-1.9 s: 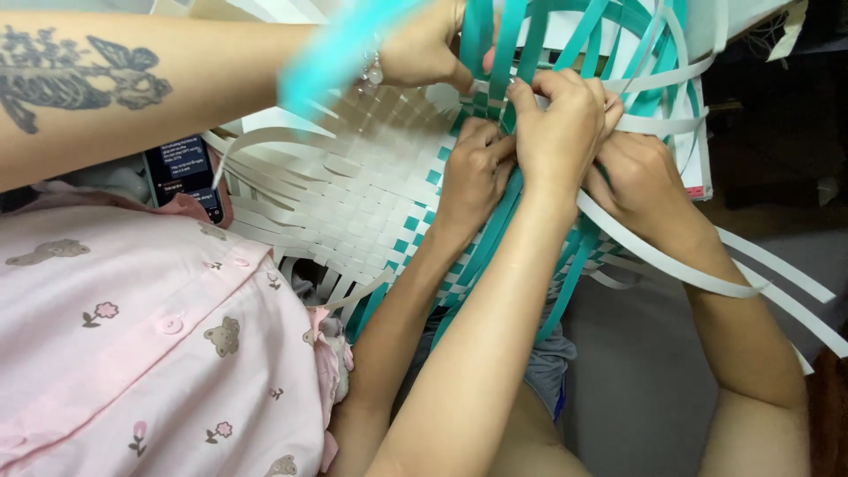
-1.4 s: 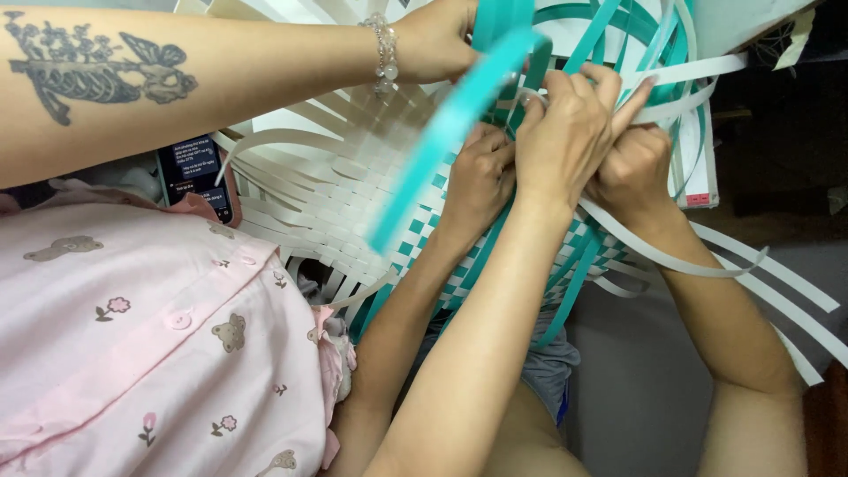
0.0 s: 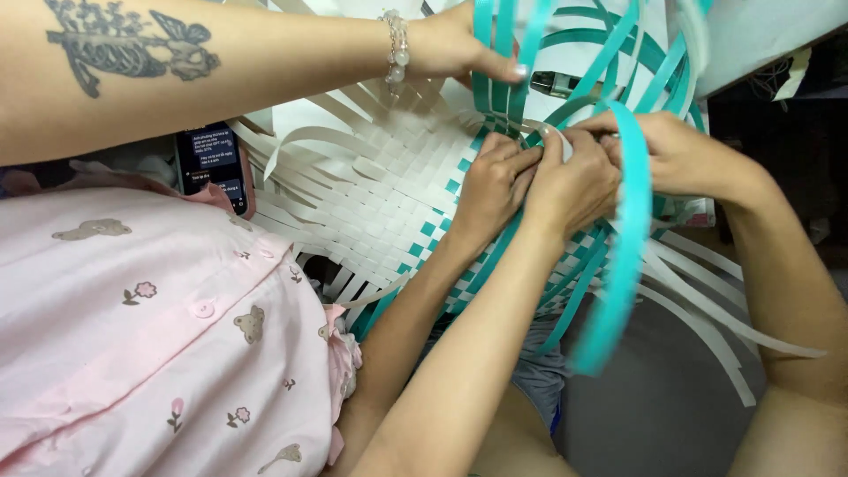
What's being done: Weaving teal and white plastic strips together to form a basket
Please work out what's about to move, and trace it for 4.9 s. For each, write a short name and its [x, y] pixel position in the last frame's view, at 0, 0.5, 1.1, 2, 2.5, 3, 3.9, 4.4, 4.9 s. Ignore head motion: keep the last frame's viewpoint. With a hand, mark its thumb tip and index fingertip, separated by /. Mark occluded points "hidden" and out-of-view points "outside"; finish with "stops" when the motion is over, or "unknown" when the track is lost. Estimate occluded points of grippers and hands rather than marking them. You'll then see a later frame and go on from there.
teal and white woven basket: [457, 205] [463, 208] [458, 202] [469, 207] [467, 215] [463, 229] [468, 224] [475, 224] [474, 224]
left hand: [531, 112]/[528, 105] [481, 234]/[546, 250] [298, 292]/[302, 282] [155, 320]/[151, 317] [374, 167]/[317, 123] [365, 186]/[362, 186] [407, 156]/[412, 180] [424, 155]/[411, 178] [419, 178]/[463, 119]
right hand: [594, 153]/[566, 133] [542, 150]/[540, 135] [530, 122]/[543, 140] [487, 128]/[522, 144] [502, 125]/[516, 142] [471, 144]/[496, 127] [501, 131]/[507, 104] [487, 119]/[487, 85] [499, 116]/[490, 114]

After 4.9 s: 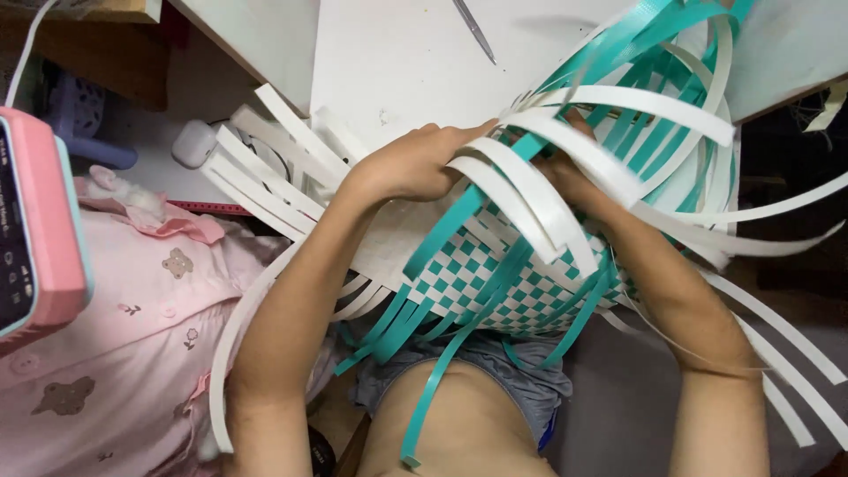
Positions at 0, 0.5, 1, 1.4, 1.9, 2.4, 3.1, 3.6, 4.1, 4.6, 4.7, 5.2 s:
left hand: [448, 181]/[495, 128] [444, 176]/[492, 117] [445, 174]/[498, 111] [444, 164]/[489, 133] [444, 158]/[490, 138] [446, 161]/[489, 136] [466, 170]/[495, 110] [479, 176]/[492, 104] [454, 173]/[482, 110] [454, 171]/[494, 113] [452, 169]/[494, 112] [463, 165]/[496, 119]
right hand: [531, 128]/[522, 125] [528, 167]/[522, 163] [530, 199]/[526, 194] [533, 205]/[529, 200] [535, 209]/[533, 203] [532, 210]/[530, 204] [505, 139]/[503, 130] [499, 135]/[499, 128] [487, 142]/[514, 141] [519, 138]/[517, 138] [526, 139]/[525, 139] [563, 153]/[564, 126]

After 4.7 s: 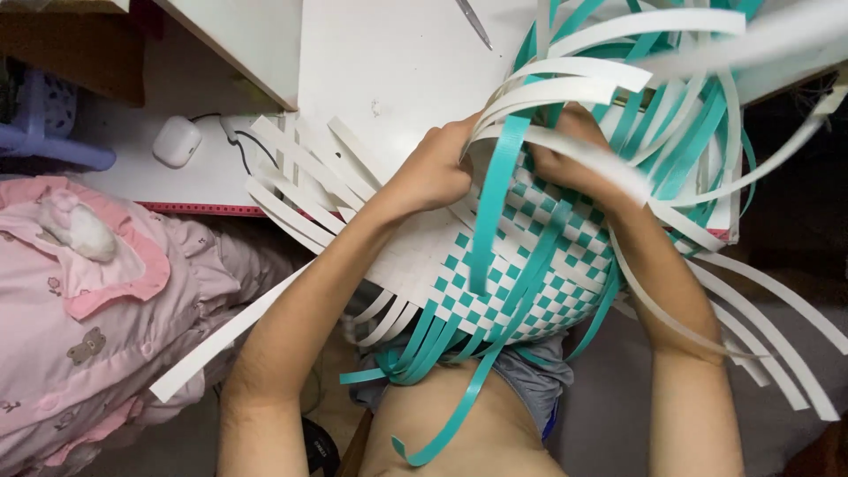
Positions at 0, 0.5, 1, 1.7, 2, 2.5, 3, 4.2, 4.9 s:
teal and white woven basket: [514, 236] [530, 239] [551, 219] [542, 278] [546, 284] [528, 262] [531, 251] stops
left hand: [466, 178]/[507, 116] [474, 170]/[507, 121] [498, 102]/[517, 83] [585, 228]/[612, 208] [595, 235]/[626, 213] [571, 225]/[585, 207] [571, 218]/[579, 200] [576, 213]/[608, 183] [574, 214]/[608, 181]
right hand: [534, 139]/[532, 139] [584, 158]/[581, 128] [648, 203]/[643, 171] [635, 219]/[636, 210] [659, 210]/[649, 197] [769, 271]/[773, 246] [817, 284]/[804, 293] [757, 283]/[750, 290] [760, 279]/[755, 284]

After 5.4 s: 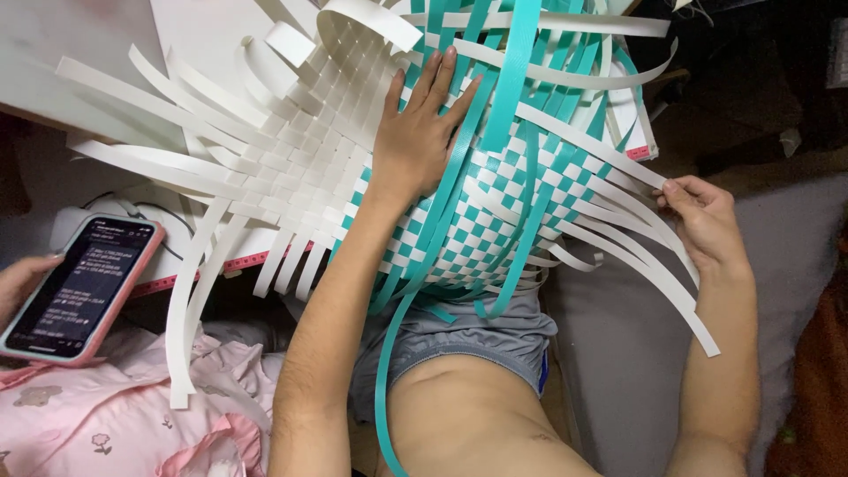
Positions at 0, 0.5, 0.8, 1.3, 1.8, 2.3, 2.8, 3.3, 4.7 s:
left hand: [458, 117]/[480, 74] [459, 119]/[479, 75] [463, 120]/[480, 79] [464, 125]/[477, 91] [463, 124]/[475, 82] [455, 125]/[467, 77] [372, 160]/[420, 117] [414, 112]/[478, 73] [435, 120]/[453, 99]
right hand: [663, 185]/[660, 190] [659, 188]/[656, 192] [678, 192]/[671, 179] [611, 173]/[589, 148] [541, 131]/[545, 109] [570, 182]/[629, 185] [634, 199]/[631, 203] [484, 75]/[517, 85] [504, 122]/[475, 124]

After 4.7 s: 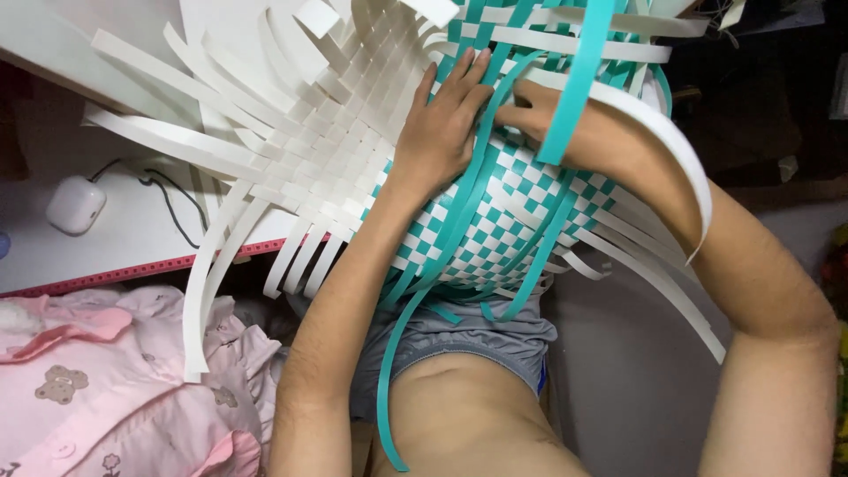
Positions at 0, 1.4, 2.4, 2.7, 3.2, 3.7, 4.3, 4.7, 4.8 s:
left hand: [468, 115]/[489, 95] [487, 109]/[487, 105] [493, 118]/[487, 107] [500, 119]/[489, 110] [491, 119]/[489, 103] [472, 123]/[493, 71] [463, 119]/[481, 112] [493, 122]/[515, 79] [481, 116]/[513, 72]
right hand: [536, 123]/[508, 122] [543, 42]/[542, 56] [585, 27]/outside [536, 93]/[531, 81] [558, 45]/[570, 88] [508, 84]/[503, 82] [566, 27]/[559, 17] [531, 101]/[531, 49] [546, 59]/[537, 45]

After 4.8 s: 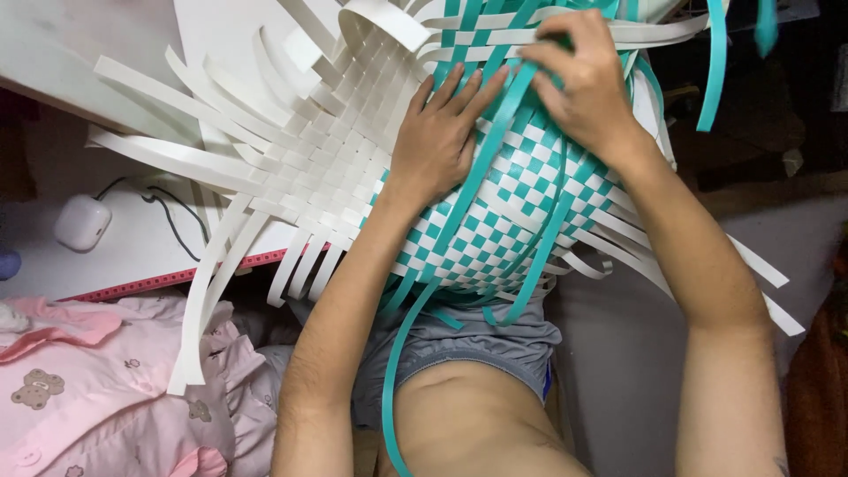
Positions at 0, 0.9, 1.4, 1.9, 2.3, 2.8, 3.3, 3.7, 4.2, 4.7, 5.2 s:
left hand: [474, 121]/[502, 76] [486, 130]/[492, 98] [531, 99]/[504, 86] [506, 73]/[502, 85] [528, 77]/[522, 77] [556, 119]/[571, 113] [547, 150]/[540, 89] [544, 143]/[542, 87] [526, 124]/[533, 94] [523, 115]/[529, 101] [522, 113]/[534, 98]
right hand: [535, 62]/[526, 48] [573, 60]/[561, 39] [558, 67]/[569, 73] [556, 82]/[564, 86] [551, 37]/[562, 58] [545, 35]/[556, 49] [546, 38]/[559, 53] [573, 66]/[587, 69] [576, 82]/[591, 89] [592, 90]/[619, 111] [607, 77]/[628, 96]

